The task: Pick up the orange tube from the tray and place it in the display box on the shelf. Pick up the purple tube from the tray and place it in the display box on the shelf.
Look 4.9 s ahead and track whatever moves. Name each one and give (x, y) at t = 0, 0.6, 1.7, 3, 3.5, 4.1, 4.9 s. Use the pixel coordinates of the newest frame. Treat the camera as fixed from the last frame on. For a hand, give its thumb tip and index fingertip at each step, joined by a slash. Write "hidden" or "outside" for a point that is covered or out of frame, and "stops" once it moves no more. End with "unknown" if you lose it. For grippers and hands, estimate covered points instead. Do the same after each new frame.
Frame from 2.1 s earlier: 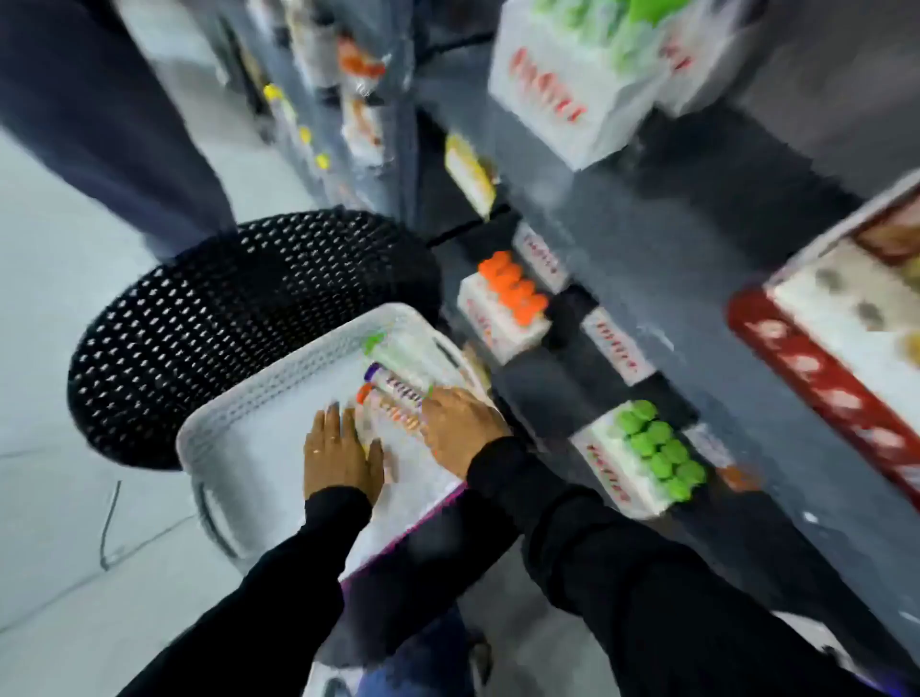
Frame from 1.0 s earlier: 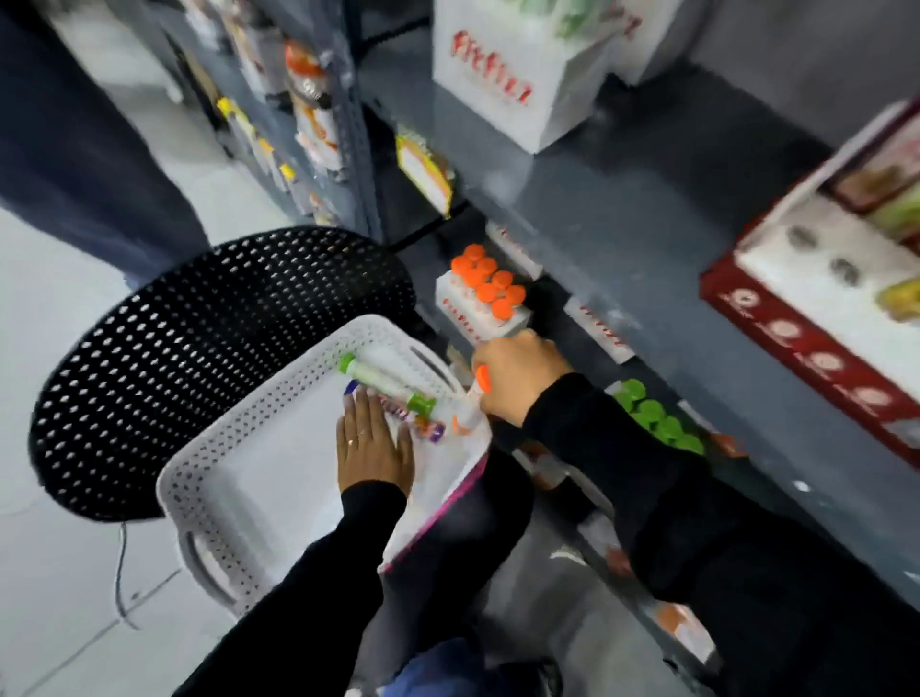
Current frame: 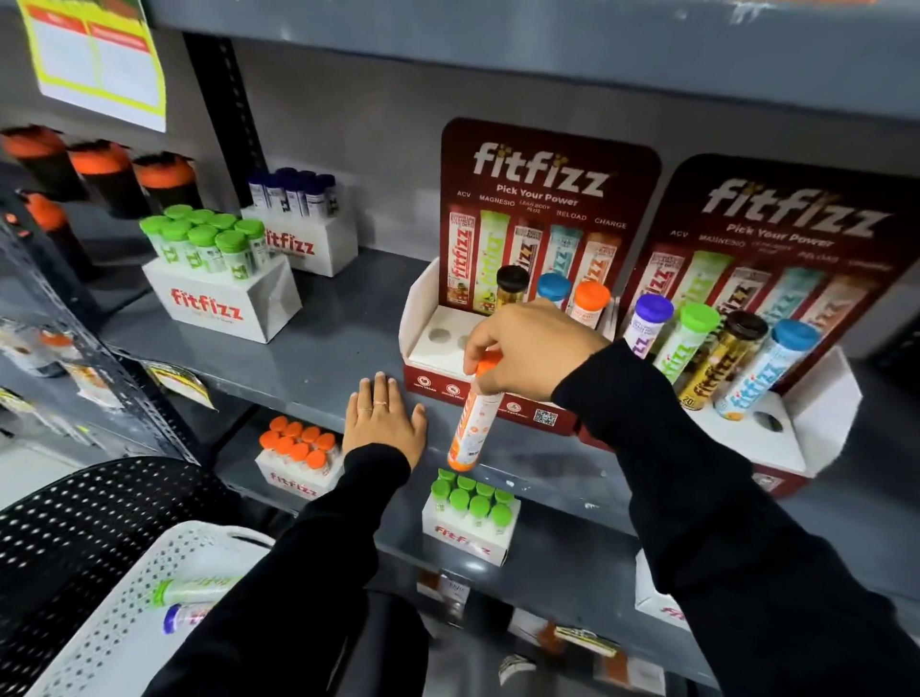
orange-capped tube: (476, 415) (585, 397) (834, 382) (827, 387) (776, 376) stops
purple-capped tube: (191, 616) (191, 616) (191, 616) (191, 616) (191, 616) (191, 570) (191, 530)
left hand: (417, 401)/(387, 373) (419, 402)/(389, 375) (417, 402)/(389, 379) (417, 402)/(390, 378) (374, 443)/(363, 416) outside (177, 684)/outside
right hand: (472, 380)/(463, 367) (573, 361)/(564, 333) (901, 333)/(895, 311) (844, 355)/(873, 301) (408, 375)/(388, 347) (170, 613)/(160, 591) (206, 533)/(211, 529)

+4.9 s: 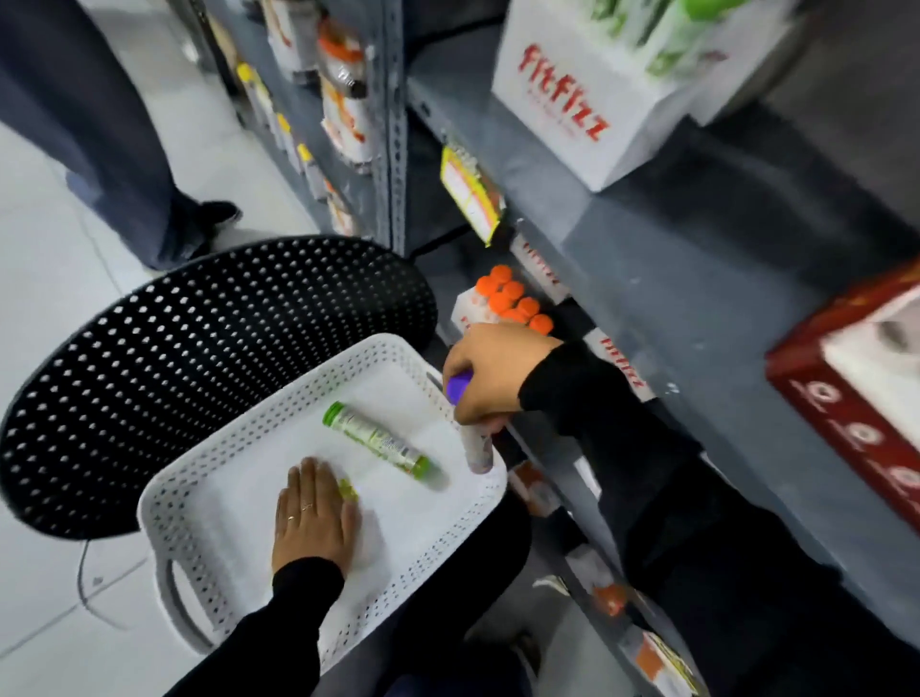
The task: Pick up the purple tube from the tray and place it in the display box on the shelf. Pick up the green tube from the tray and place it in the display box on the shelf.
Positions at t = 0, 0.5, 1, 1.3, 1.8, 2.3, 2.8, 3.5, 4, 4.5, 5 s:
purple-capped tube: (470, 424) outside outside outside outside outside hidden hidden hidden outside outside
green-capped tube: (378, 441) (378, 441) (378, 441) (378, 441) (378, 441) (378, 441) (378, 441) (354, 398) (406, 440) (581, 385) outside
left hand: (352, 489)/(318, 473) (675, 339)/(634, 294) (728, 351)/(711, 290) (730, 354)/(713, 291) (736, 354)/(716, 289) (740, 356)/(720, 290) (691, 364)/(657, 300) (338, 507)/(308, 497) (332, 507)/(297, 480) (429, 430)/(393, 416) (768, 388)/(733, 314)
right hand: (459, 411)/(456, 401) outside outside outside outside outside outside (348, 398)/(354, 374) (374, 421)/(381, 401) (559, 340)/(554, 336) outside

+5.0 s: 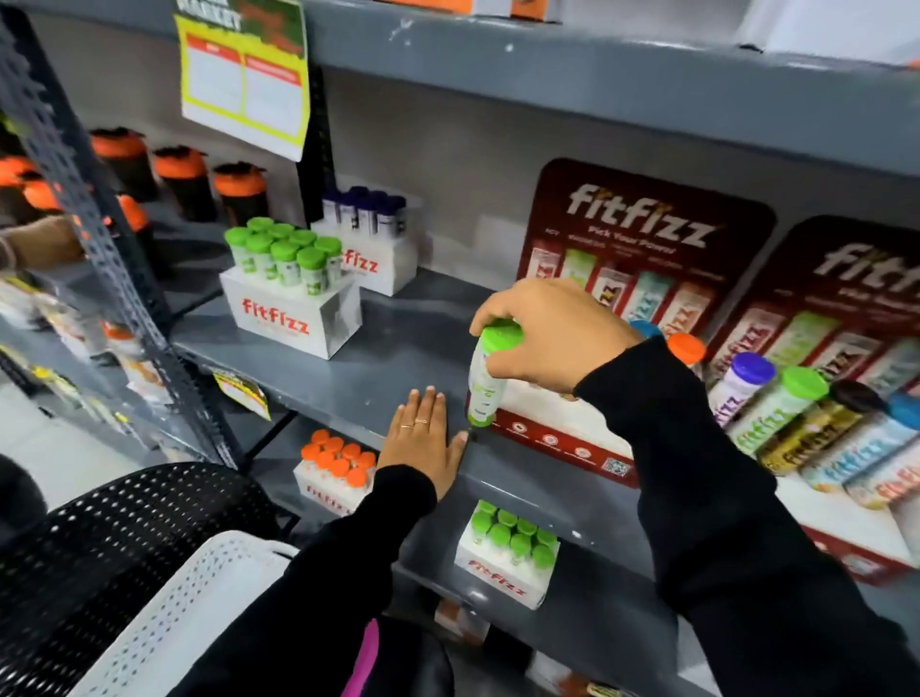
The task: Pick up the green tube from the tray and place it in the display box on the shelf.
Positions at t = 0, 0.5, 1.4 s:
green-capped tube: (490, 377) (587, 388) (582, 330)
right hand: (487, 352)/(470, 329) (543, 325)/(521, 297) (565, 295)/(563, 281)

